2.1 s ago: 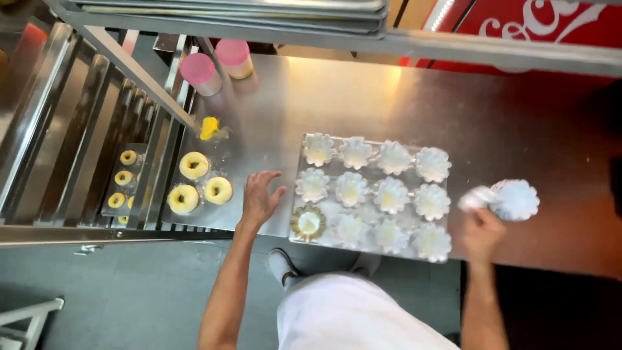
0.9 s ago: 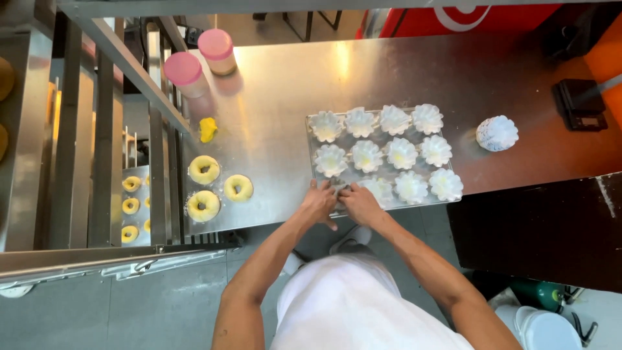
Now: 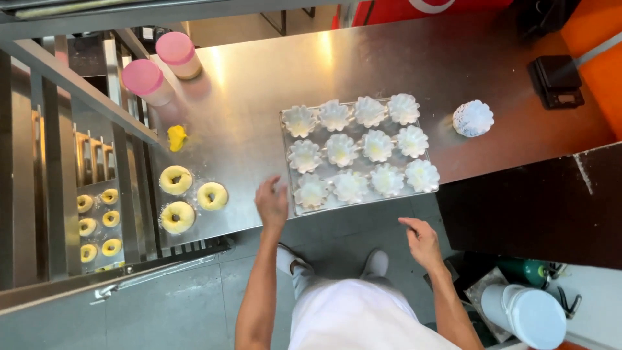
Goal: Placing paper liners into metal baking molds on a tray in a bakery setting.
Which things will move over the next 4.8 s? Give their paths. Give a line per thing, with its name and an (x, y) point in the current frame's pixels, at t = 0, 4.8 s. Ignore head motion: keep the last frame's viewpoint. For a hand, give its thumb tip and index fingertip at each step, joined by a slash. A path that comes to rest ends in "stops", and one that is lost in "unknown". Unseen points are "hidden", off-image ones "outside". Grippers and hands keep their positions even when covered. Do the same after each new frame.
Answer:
left hand: (284, 186)/(279, 177) (356, 278)/(342, 268)
right hand: (411, 230)/(399, 220) (485, 129)/(486, 117)

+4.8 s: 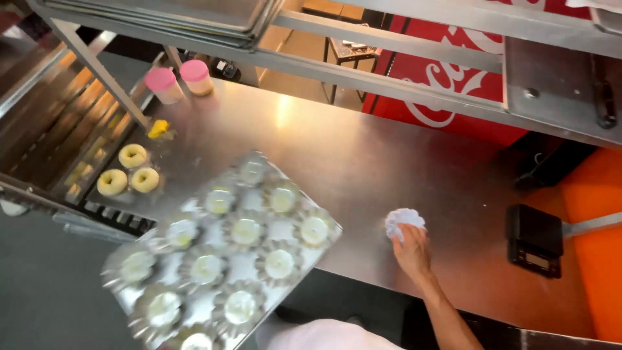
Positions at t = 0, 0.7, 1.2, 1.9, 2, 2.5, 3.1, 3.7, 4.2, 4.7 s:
metal tray of greased fluted molds: (224, 258) (271, 207) (265, 197) stops
white paper liner: hidden (403, 218) (331, 228) (314, 235) (312, 234) (315, 235) (319, 240) (310, 238) stops
white paper liner: hidden hidden hidden hidden hidden (402, 217) (407, 219) (320, 196) (322, 200) (326, 206)
left hand: (189, 316)/(189, 300) (196, 192)/(201, 186) (252, 206)/(255, 190) (279, 257)/(293, 238) (280, 257)/(292, 238) (302, 261)/(306, 239) (305, 252)/(307, 236) (287, 205)/(302, 185) (293, 218)/(305, 202) (306, 220)/(315, 203)
right hand: (394, 238)/(398, 227) (388, 230)/(384, 235) (316, 240)/(311, 237) (304, 242)/(298, 237) (305, 239)/(299, 236) (385, 232)/(391, 225) (390, 228)/(392, 227) (311, 206)/(306, 204) (315, 205)/(312, 202) (357, 205)/(353, 196)

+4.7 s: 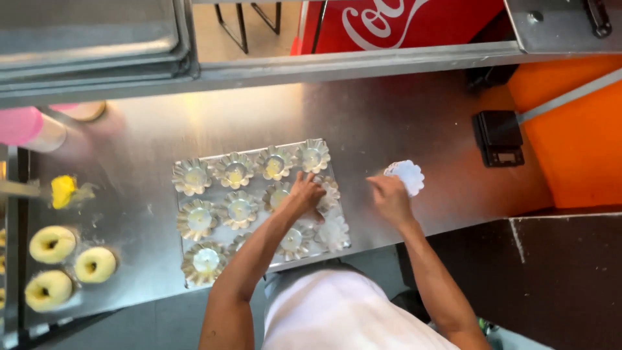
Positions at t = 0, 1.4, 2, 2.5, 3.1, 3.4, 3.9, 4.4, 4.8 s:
white paper liner: hidden hidden hidden hidden (410, 179) (414, 176) (406, 180) (381, 151) (267, 160)
left hand: (323, 220)/(321, 196) (298, 179)/(302, 165) (298, 175)/(297, 164) (319, 179)/(309, 160) (308, 160)/(311, 156) (278, 151)/(285, 141) (336, 198)/(346, 189) (366, 213)/(375, 197) (256, 192)/(257, 166)
right hand: (374, 189)/(367, 181) (323, 168)/(318, 167) (315, 166)/(310, 169) (389, 175)/(381, 168) (417, 199)/(414, 198) (421, 196)/(421, 191) (406, 194)/(409, 191) (372, 163)/(374, 161) (275, 178)/(275, 178)

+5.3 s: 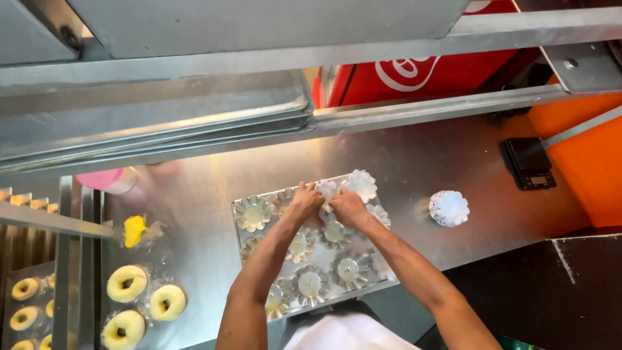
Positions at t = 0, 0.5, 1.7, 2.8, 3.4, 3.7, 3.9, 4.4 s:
white paper liner: hidden hidden (343, 228) (464, 207) (355, 216) (342, 231) stops
left hand: (322, 223)/(318, 206) (341, 202)/(334, 187) (312, 238)/(318, 227) (452, 213)/(455, 208) (380, 301)/(375, 290) (336, 269)/(335, 242) (338, 268)/(332, 242) (345, 245)/(342, 242)
right hand: (336, 207)/(334, 206) (419, 207)/(411, 201) (355, 235)/(357, 237) (467, 209)/(472, 204) (364, 234)/(358, 236) (350, 247)/(346, 247) (350, 247)/(347, 249) (351, 246)/(349, 243)

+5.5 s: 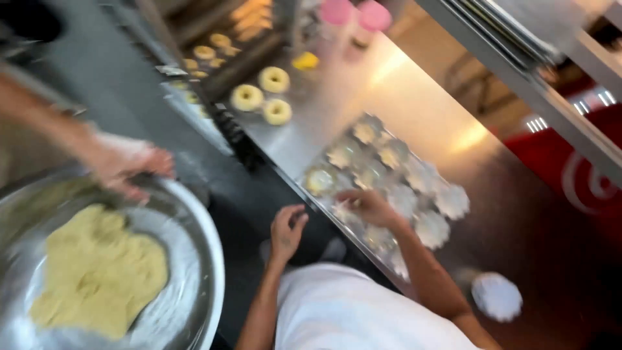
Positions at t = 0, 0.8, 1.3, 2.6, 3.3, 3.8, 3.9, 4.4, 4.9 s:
white paper liner: (401, 200) (414, 200) (418, 201) (407, 199) stops
white paper liner: hidden hidden (527, 286) (534, 303) (573, 325) (476, 217) (423, 213) (397, 231) (398, 229)
left hand: (307, 219)/(305, 212) (402, 231)/(401, 213) (418, 196)/(428, 189) (507, 300)/(518, 300) (506, 302)/(510, 304) (393, 247)/(405, 243) (378, 226)/(387, 218) (372, 247)/(391, 230) (365, 249)/(379, 230)
right hand: (351, 214)/(342, 203) (424, 206)/(417, 203) (498, 282)/(504, 276) (519, 313)/(520, 311) (570, 332)/(573, 333) (462, 231)/(461, 232) (420, 231)/(416, 229) (395, 246)/(392, 244) (394, 246)/(391, 246)

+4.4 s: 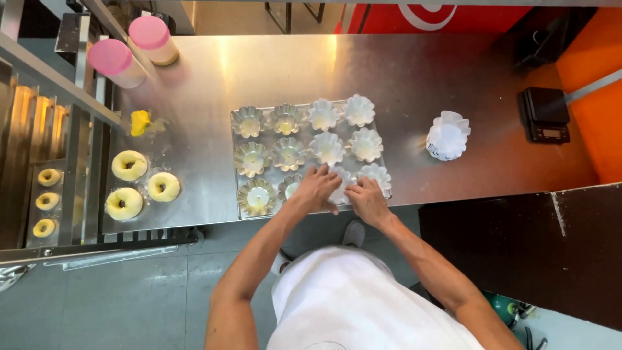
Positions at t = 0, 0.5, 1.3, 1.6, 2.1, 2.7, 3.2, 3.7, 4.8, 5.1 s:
white paper liner: (451, 128) (451, 128) (451, 128) (457, 123) (458, 114) (290, 176) (289, 189) (291, 190) (302, 187) (302, 187)
left hand: (335, 213)/(335, 187) (332, 220)/(328, 195) (338, 214)/(332, 189) (355, 177)/(348, 162) (359, 213)/(349, 191) (264, 191)/(261, 175) (284, 231)/(279, 205) (287, 228)/(281, 204) (430, 175)/(432, 162) (437, 168)/(441, 151)
right hand: (349, 194)/(346, 195) (348, 195)/(346, 198) (384, 170)/(378, 164) (437, 145)/(451, 133) (449, 126)/(453, 125) (306, 194)/(297, 192) (301, 205)/(297, 206) (299, 201)/(298, 202) (450, 153)/(451, 151) (467, 136)/(464, 134)

